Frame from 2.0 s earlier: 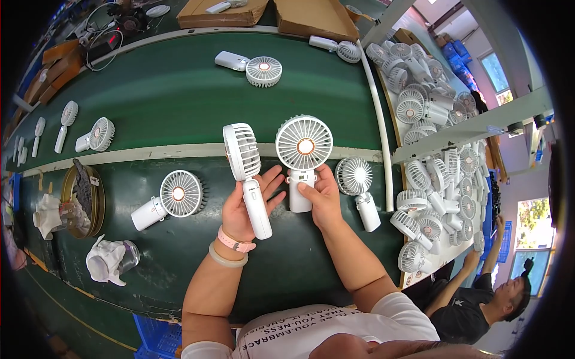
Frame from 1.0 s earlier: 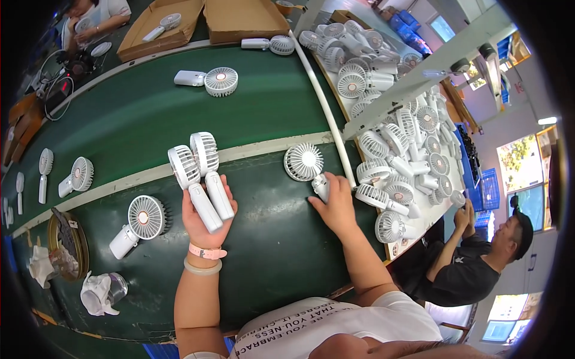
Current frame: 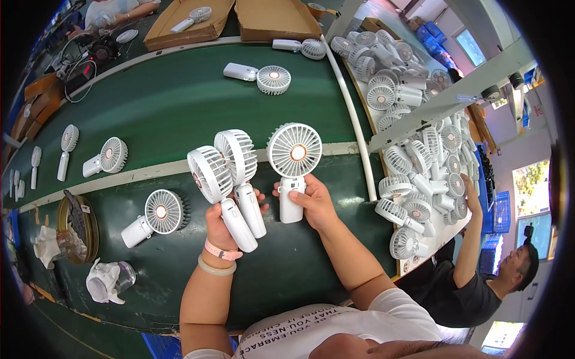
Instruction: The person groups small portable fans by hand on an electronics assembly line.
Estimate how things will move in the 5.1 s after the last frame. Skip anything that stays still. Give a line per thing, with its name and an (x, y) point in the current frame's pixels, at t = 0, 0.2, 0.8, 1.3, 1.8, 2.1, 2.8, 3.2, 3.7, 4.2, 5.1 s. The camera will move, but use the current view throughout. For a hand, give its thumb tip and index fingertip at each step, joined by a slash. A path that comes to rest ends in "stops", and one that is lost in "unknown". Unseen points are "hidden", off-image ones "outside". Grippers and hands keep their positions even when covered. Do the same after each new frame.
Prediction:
white handheld fan: (221, 196) (221, 197) (219, 198) (214, 198) (214, 198) (214, 197) (226, 195) (226, 192) (205, 198) (211, 193) (200, 198)
white handheld fan: (242, 180) (243, 181) (242, 183) (237, 183) (238, 183) (238, 183) (252, 170) (265, 149) (269, 10) (285, 13) (285, 13)
white handheld fan: (293, 168) (294, 168) (301, 170) (318, 176) (312, 169) (303, 170) (266, 194) (251, 177) (228, 176) (234, 177) (219, 183)
white handheld fan: (261, 77) (261, 77) (261, 77) (261, 77) (261, 77) (261, 77) (261, 77) (261, 77) (261, 77) (272, 83) (257, 158)
left hand: (216, 200)/(247, 182) (217, 202)/(249, 183) (213, 200)/(248, 184) (210, 195)/(244, 182) (210, 197)/(244, 183) (210, 196)/(244, 184) (220, 194)/(246, 176) (223, 191)/(246, 173) (207, 192)/(227, 177) (205, 191)/(228, 180) (192, 205)/(229, 182)
right hand: (290, 193)/(285, 175) (289, 194)/(285, 176) (292, 198)/(291, 173) (306, 209)/(305, 181) (299, 197)/(300, 171) (295, 196)/(294, 175) (273, 189)/(265, 179) (262, 158)/(256, 159) (300, 39)/(303, 37) (273, 107)/(287, 101) (300, 172)/(274, 165)

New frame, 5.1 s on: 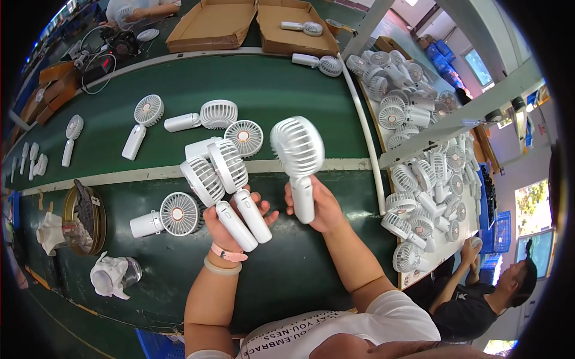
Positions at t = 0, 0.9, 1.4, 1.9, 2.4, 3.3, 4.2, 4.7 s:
white handheld fan: (218, 201) (223, 201) (223, 206) (276, 181) (279, 181) (441, 232) hidden hidden
white handheld fan: (239, 188) (245, 189) (247, 194) (295, 172) (300, 172) (455, 234) hidden hidden
white handheld fan: (299, 165) (294, 171) (268, 188) (320, 181) (326, 182) (470, 266) (440, 216) (454, 225)
white handheld fan: (229, 141) (229, 141) (229, 141) (229, 141) (229, 141) (229, 141) (344, 153) (322, 206)
left hand: (210, 207)/(248, 188) (218, 209)/(254, 183) (218, 211)/(250, 183) (245, 209)/(255, 177) (266, 218)/(275, 198) (301, 211)/(305, 184) (313, 169)/(328, 168) (323, 235)/(316, 199)
right hand: (315, 183)/(291, 175) (294, 197)/(294, 176) (279, 218)/(279, 191) (324, 204)/(284, 183) (340, 187)/(291, 179) (441, 284)/(447, 236) (442, 224)/(452, 228) (461, 231)/(464, 227)

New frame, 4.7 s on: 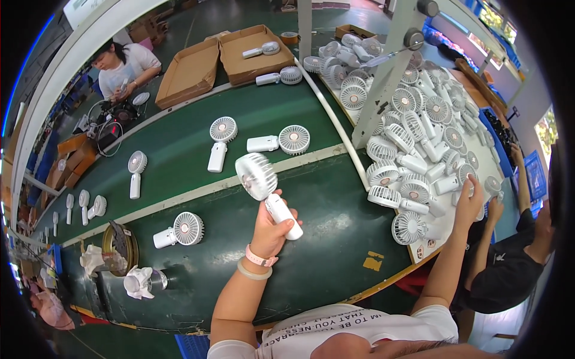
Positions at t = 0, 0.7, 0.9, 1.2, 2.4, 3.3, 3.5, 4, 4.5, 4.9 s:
white handheld fan: (267, 193) (213, 191) (209, 186) (207, 184) (210, 188) (212, 194) (212, 194) (204, 189) (205, 187) (214, 193)
white handheld fan: (282, 141) (282, 141) (293, 133) (287, 118) (281, 173) (278, 177) (275, 178) (247, 192) (241, 189) (247, 192)
white handheld fan: (221, 141) (221, 141) (221, 141) (221, 141) (221, 141) (221, 141) (221, 141) (279, 121) (284, 125) (267, 168)
left hand: (289, 220)/(282, 192) (263, 212)/(259, 198) (264, 213)/(259, 198) (262, 212)/(256, 197) (262, 215)/(249, 201) (258, 219)/(255, 212) (255, 218)/(254, 205) (243, 225)/(265, 200) (237, 220)/(257, 197) (233, 208)/(258, 198)
right hand: (467, 182)/(470, 178) (287, 178)/(282, 165) (279, 139)/(284, 126) (280, 134)/(289, 129) (300, 186)/(279, 184) (285, 199)/(282, 186) (282, 199)/(279, 188) (285, 148)/(285, 133) (284, 158)/(289, 132) (279, 188)/(277, 176)

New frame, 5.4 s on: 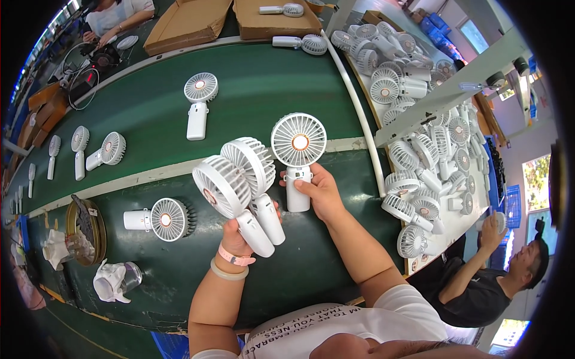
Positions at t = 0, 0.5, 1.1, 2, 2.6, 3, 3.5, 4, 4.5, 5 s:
white handheld fan: (232, 204) (231, 203) (236, 201) (258, 179) (258, 178) (417, 208) hidden hidden hidden hidden
white handheld fan: (256, 187) (255, 195) (258, 198) (284, 176) (281, 177) (428, 224) hidden hidden hidden hidden
white handheld fan: (298, 157) (273, 183) (277, 202) (307, 182) (311, 185) (464, 256) (467, 203) (449, 170) hidden hidden
left hand: (230, 217)/(264, 192) (224, 207)/(255, 186) (227, 195)/(274, 185) (250, 211)/(244, 174) (252, 210)/(248, 175) (256, 199)/(262, 195) (242, 229)/(245, 227) (206, 282)/(190, 260) outside/(156, 357) outside
right hand: (295, 182)/(291, 162) (282, 202)/(282, 179) (261, 188)/(254, 176) (332, 191)/(273, 184) (323, 198)/(273, 188) (432, 276)/(414, 224) (461, 196)/(457, 194) (453, 173)/(443, 173) (460, 168)/(467, 154) (214, 239)/(199, 228)

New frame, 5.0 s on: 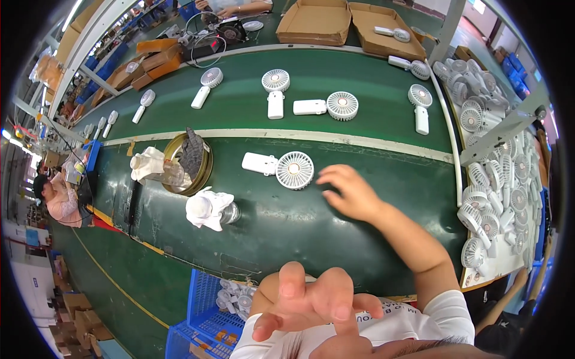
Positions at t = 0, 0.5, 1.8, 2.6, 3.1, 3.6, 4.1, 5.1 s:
white handheld fan: (281, 168) (315, 156) (376, 141) (395, 133) (388, 137) (389, 137) (388, 138) (384, 140)
left hand: (255, 333)/(279, 289) (290, 317)/(298, 252) (342, 246)/(384, 183) (376, 258)/(372, 185) (384, 249)/(387, 188) (393, 267)/(399, 174) (367, 167)/(358, 134) (364, 152)/(358, 139)
right hand: (329, 196)/(324, 181) (344, 168)/(331, 156) (392, 151)/(375, 156) (408, 145)/(390, 146) (403, 148)/(384, 149) (403, 149)/(383, 148) (403, 148)/(383, 150) (400, 150)/(379, 151)

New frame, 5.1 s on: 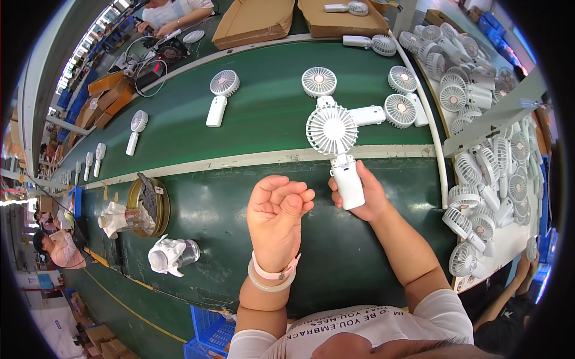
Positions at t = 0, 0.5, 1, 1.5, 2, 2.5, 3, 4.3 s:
white handheld fan: (337, 153) (336, 152) (334, 153) (330, 156) (333, 154) (332, 156) (333, 157) (319, 175)
left hand: (290, 198)/(283, 179) (306, 246)/(288, 226) (314, 339)/(310, 308) outside (251, 339)/(225, 323) (230, 325)/(226, 314) (262, 321)/(258, 309) (292, 216)/(290, 209)
right hand: (361, 159)/(334, 165) (360, 159)/(334, 165) (358, 161)/(333, 170) (353, 162)/(329, 172) (353, 161)/(330, 168) (351, 163)/(327, 167) (355, 164)/(326, 166) (320, 198)/(315, 184)

